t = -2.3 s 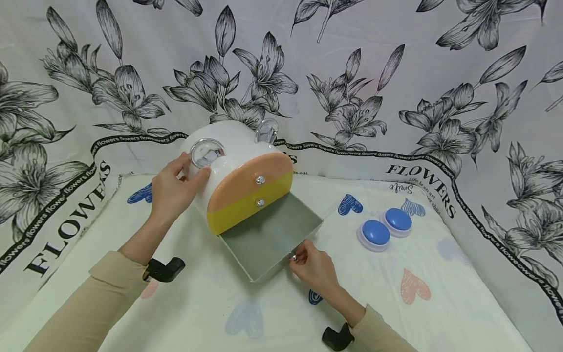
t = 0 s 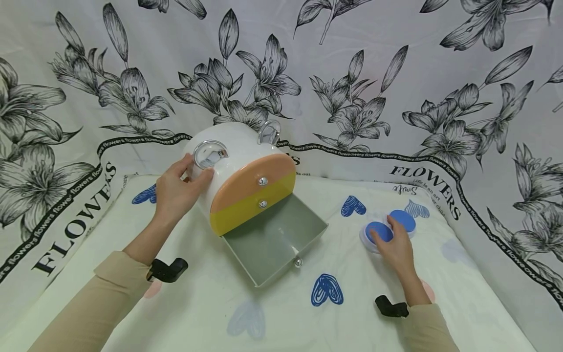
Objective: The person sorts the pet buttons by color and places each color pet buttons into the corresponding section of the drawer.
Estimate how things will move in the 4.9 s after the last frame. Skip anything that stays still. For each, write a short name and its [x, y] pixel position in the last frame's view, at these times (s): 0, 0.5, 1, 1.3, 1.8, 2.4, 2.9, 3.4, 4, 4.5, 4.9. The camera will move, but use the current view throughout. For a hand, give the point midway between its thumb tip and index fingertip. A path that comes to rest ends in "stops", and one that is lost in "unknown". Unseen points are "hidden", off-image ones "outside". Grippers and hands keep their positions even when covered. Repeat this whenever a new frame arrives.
blue pet button: [377, 236] [378, 235] [378, 235] [378, 234] [371, 224] [350, 210] [320, 212] [296, 224] [278, 229] [270, 231] [268, 231]
right hand: [375, 224] [377, 232] [377, 233] [377, 231] [370, 222] [348, 209] [318, 209] [291, 221] [272, 227] [264, 229] [263, 228]

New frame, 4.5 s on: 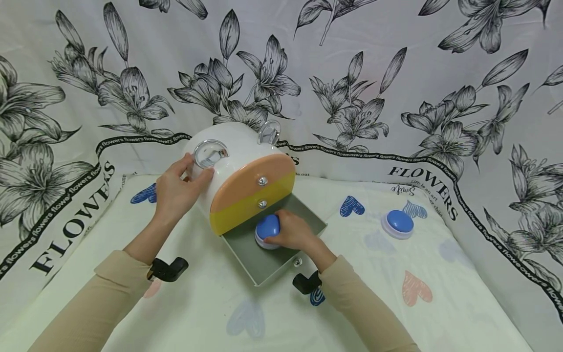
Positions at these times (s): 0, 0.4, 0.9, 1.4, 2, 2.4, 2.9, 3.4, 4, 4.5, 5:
blue pet button: [398, 224] [398, 224] [398, 224] [398, 224] [398, 224] [398, 224] [398, 224] [398, 224] [397, 223] [397, 222] [387, 211]
right hand: [263, 229] [262, 228] [263, 227] [270, 219] [305, 202] [342, 195] [376, 197] [393, 207] [399, 218] [399, 221] [388, 207]

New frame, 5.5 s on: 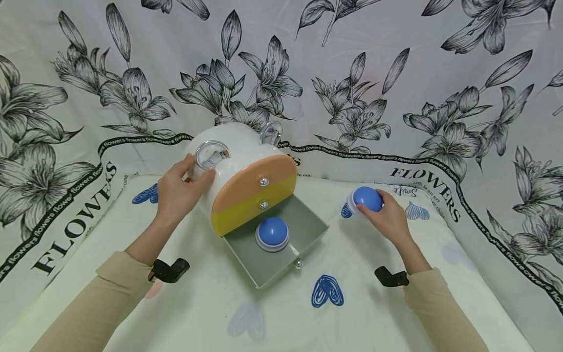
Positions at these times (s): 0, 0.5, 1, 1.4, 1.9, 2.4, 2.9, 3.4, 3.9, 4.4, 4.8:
blue pet button: [365, 202] [334, 206] [312, 215] [302, 221] [297, 227] [294, 233] stops
right hand: [364, 198] [332, 201] [307, 211] [296, 218] [291, 226] [287, 232] [282, 235] [283, 235] [283, 233] [290, 221] [307, 226]

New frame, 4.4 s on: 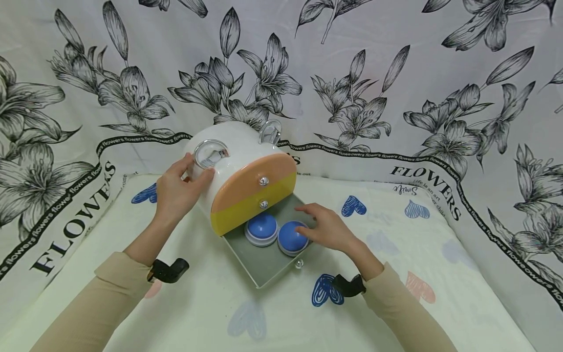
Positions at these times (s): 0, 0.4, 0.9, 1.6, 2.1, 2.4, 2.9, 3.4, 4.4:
green drawer: [274, 242] [274, 242] [274, 242] [274, 241] [274, 241] [272, 238] [269, 233] [265, 229] [259, 224]
right hand: [290, 221] [307, 225] [308, 250] [293, 267] [293, 266] [291, 262] [283, 253] [276, 244] [263, 230]

